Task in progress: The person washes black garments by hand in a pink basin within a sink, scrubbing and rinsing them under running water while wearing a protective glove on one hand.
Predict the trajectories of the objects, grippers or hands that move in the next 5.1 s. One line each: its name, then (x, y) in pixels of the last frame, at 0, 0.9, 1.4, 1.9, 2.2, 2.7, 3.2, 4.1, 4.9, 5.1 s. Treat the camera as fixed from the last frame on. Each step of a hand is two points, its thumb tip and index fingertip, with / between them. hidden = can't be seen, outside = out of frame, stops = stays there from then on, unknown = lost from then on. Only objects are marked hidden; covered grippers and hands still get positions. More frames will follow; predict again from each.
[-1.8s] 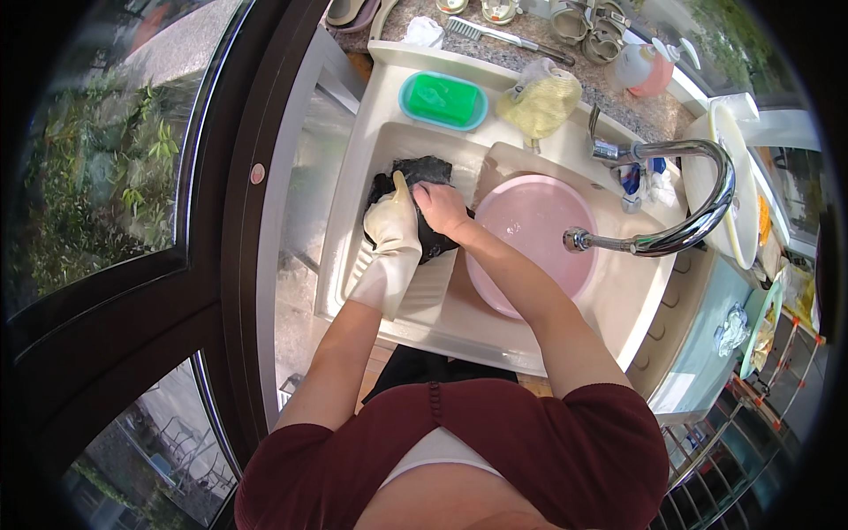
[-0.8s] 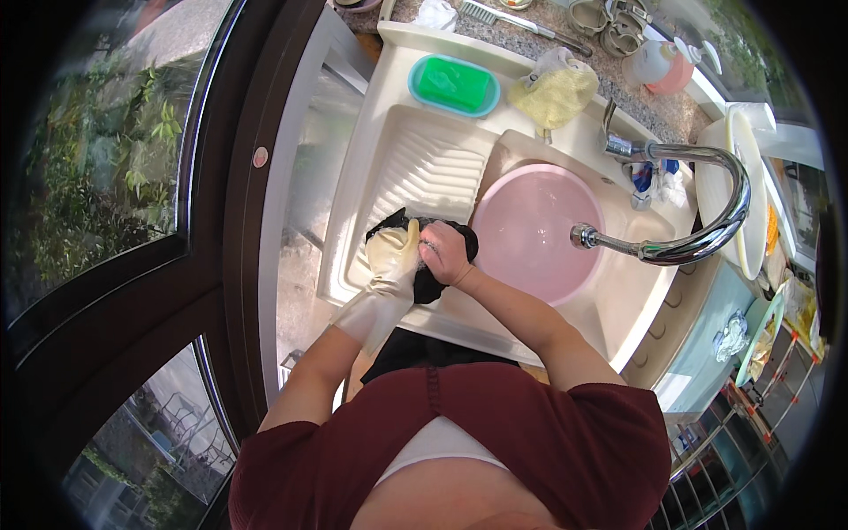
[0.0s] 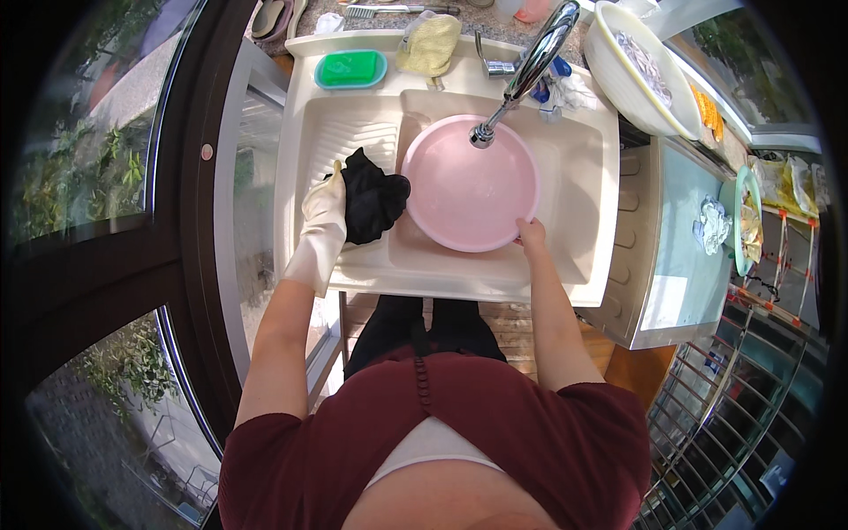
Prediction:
black garment: (371, 196) (343, 198) (382, 197) (409, 192) (487, 186) (487, 186) (487, 186) (460, 191) (520, 214) (500, 196)
pink plastic basin: (470, 183) (559, 199) (556, 190) (478, 188) (478, 185) (468, 186) stops
left hand: (337, 163)/(333, 184) (411, 189)/(390, 169) (391, 187)/(359, 160) (365, 182)/(371, 192) (404, 187)/(406, 198) (397, 219)/(400, 230) (389, 187)/(396, 192) (435, 156)/(445, 163) (474, 188)/(470, 185) (432, 181)/(417, 188)
right hand: (519, 218)/(522, 218) (575, 233)/(579, 239) (579, 233)/(580, 231) (527, 209)/(528, 202) (527, 210)/(530, 209) (478, 78)/(490, 57) (471, 112)/(464, 110) (451, 115)/(447, 128) (519, 189)/(510, 172) (502, 165)/(496, 149)

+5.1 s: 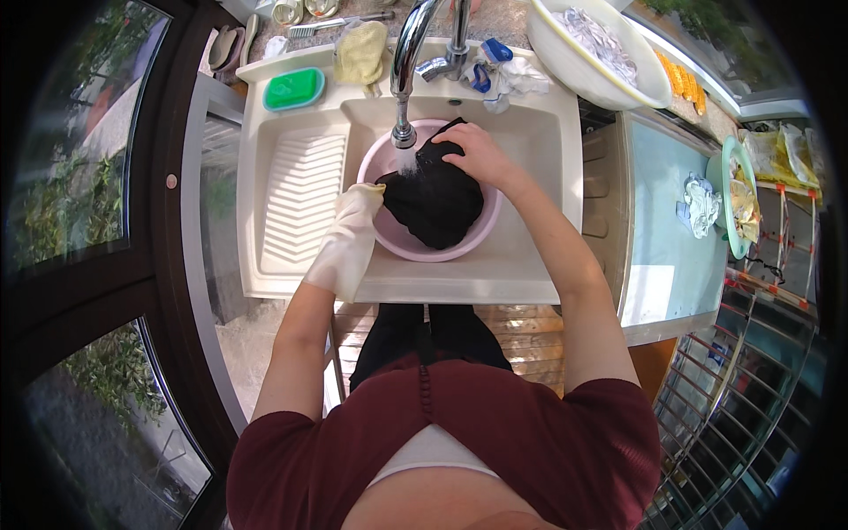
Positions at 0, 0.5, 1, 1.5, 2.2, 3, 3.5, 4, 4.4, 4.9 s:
black garment: (433, 195) (427, 184) (433, 179) (438, 218) (440, 238) (464, 207) (478, 242) (439, 216) (459, 264) (430, 188)
left hand: (386, 187)/(374, 195) (416, 185)/(393, 183) (388, 190)/(385, 189) (321, 128)/(315, 125) (397, 159)/(396, 154) (436, 175)/(420, 181) (277, 106)/(289, 89) unknown
right hand: (449, 164)/(441, 148) (440, 211)/(459, 191) (466, 190)/(451, 176) (508, 101)/(507, 87) (443, 213)/(444, 177) (483, 160)/(471, 160) (584, 118)/(583, 103) unknown

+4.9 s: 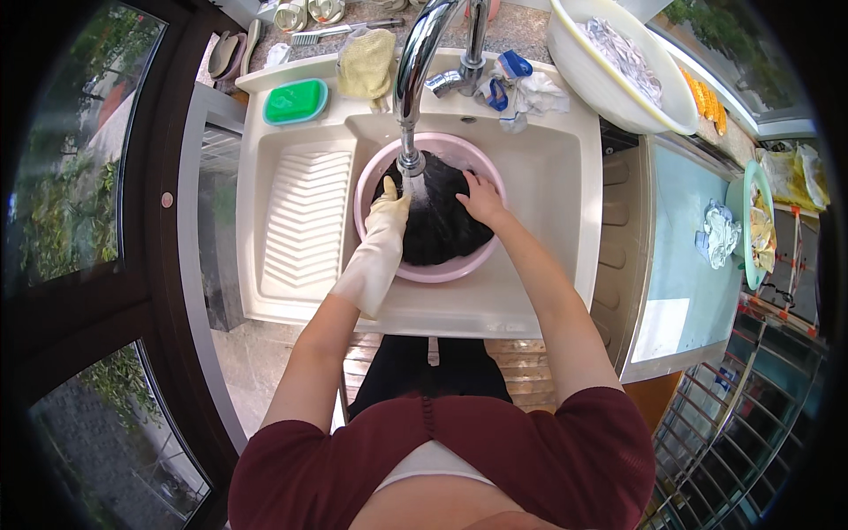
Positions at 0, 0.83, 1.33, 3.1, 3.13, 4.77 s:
black garment: (436, 212) (429, 227) (418, 248) (429, 227) stops
left hand: (409, 191)/(385, 182) (391, 216)/(380, 205) (393, 225)/(403, 223) (383, 195)/(386, 194) (383, 195)/(386, 194) (401, 208)/(403, 211)
right hand: (454, 192)/(462, 167) (429, 211)/(443, 185) (393, 212)/(404, 201) (423, 200)/(434, 174) (417, 203)/(427, 175) (448, 203)/(454, 173)

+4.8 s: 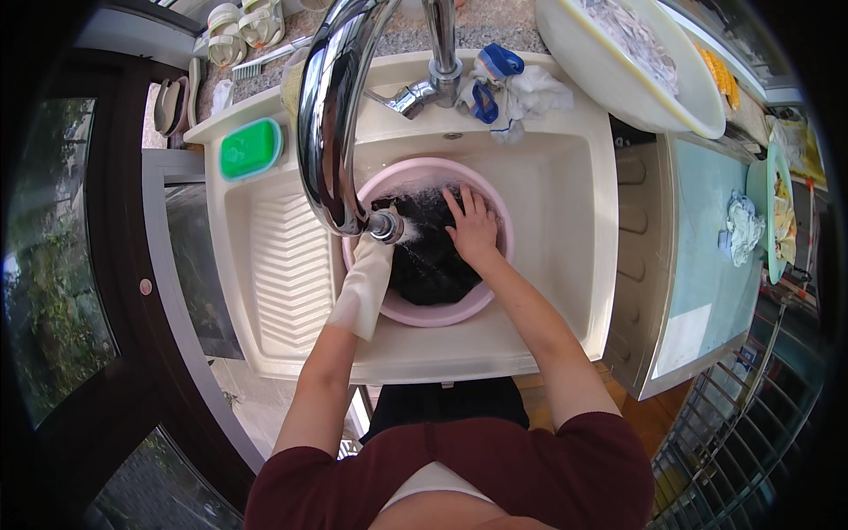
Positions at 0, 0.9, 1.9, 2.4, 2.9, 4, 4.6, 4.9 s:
black garment: (431, 249) (436, 275) (428, 255) (432, 264) (433, 263) (438, 244) (436, 257) (433, 258)
left hand: (396, 235)/(399, 236) (420, 253)/(405, 251) (399, 224)/(387, 231) (423, 233)/(394, 216) (403, 225)/(390, 214) (414, 217)/(394, 203) (423, 226)/(410, 200) (392, 213)/(383, 209)
right hand: (447, 223)/(450, 189) (433, 270)/(443, 269) (435, 250)/(440, 245) (418, 231)/(430, 226) (452, 219)/(456, 221) (467, 236)/(470, 196) (434, 222)/(438, 196) (431, 217)/(443, 198)

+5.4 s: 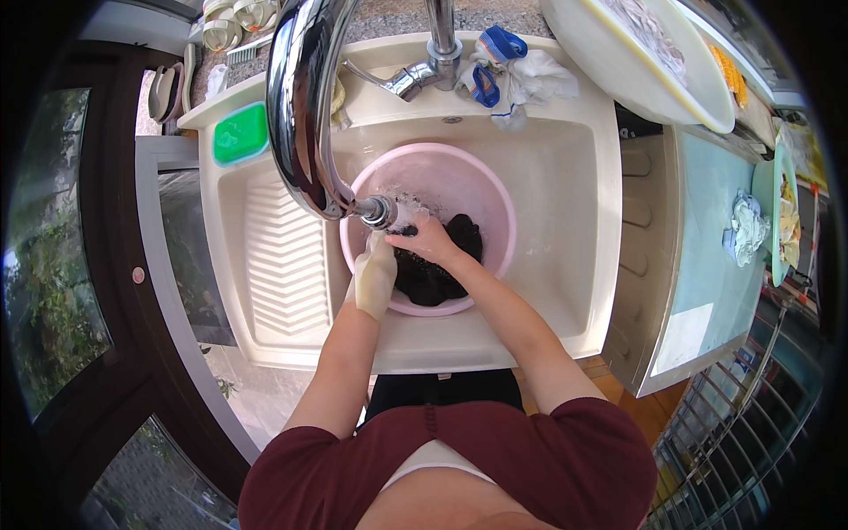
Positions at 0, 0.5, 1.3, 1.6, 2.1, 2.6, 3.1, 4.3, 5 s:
black garment: (432, 265) (439, 243) (435, 238) (424, 256) (280, 528) (431, 206) (434, 215) (439, 208) (434, 215)
left hand: (383, 234)/(385, 232) (411, 211)/(399, 210) (409, 236)/(399, 235) (343, 232)/(342, 205) (154, 253)/(146, 185) (407, 233)/(389, 232) (417, 197)/(406, 181) (400, 206)/(391, 186) (408, 234)/(406, 214)
right hand: (391, 240)/(396, 219) (440, 196)/(441, 183) (471, 248)/(462, 227) (489, 205)/(488, 190) unknown

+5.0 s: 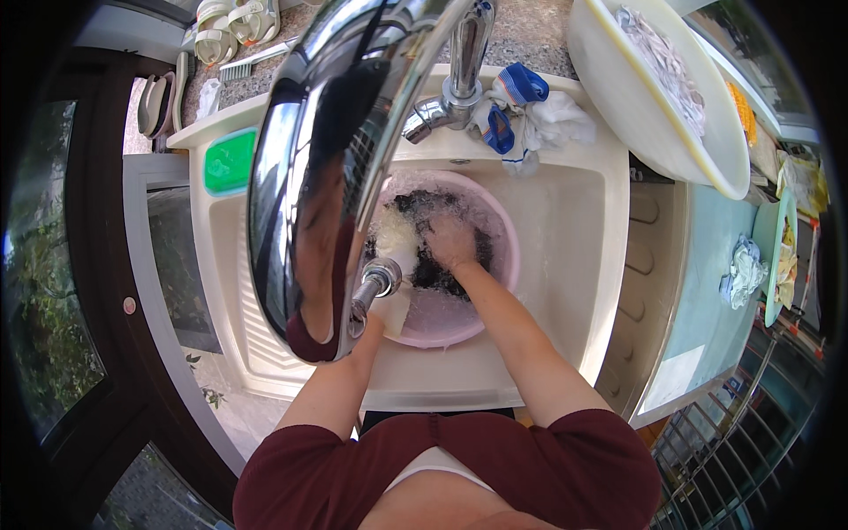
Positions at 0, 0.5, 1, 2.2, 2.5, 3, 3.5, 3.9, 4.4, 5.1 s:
black garment: (432, 245) (436, 252) (422, 239) (423, 270) (421, 305) (410, 343) (420, 265) (423, 267) (428, 297) (419, 253)
left hand: (405, 263)/(403, 242) (408, 245)/(401, 232) (387, 231)/(378, 214) (294, 293)/(282, 265) (372, 296)/(375, 277) (435, 307)/(432, 293) (351, 241)/(372, 218) (383, 278)/(393, 267) (391, 313)/(398, 289) (429, 252)/(402, 248)
right hand: (427, 233)/(429, 214) (453, 245)/(449, 221) (428, 232)/(421, 222) (465, 261)/(461, 232) (482, 314)/(444, 300) (348, 359)/(321, 279) (440, 267)/(442, 214) (451, 251)/(430, 225) (426, 334)/(424, 285) (438, 263)/(439, 224)

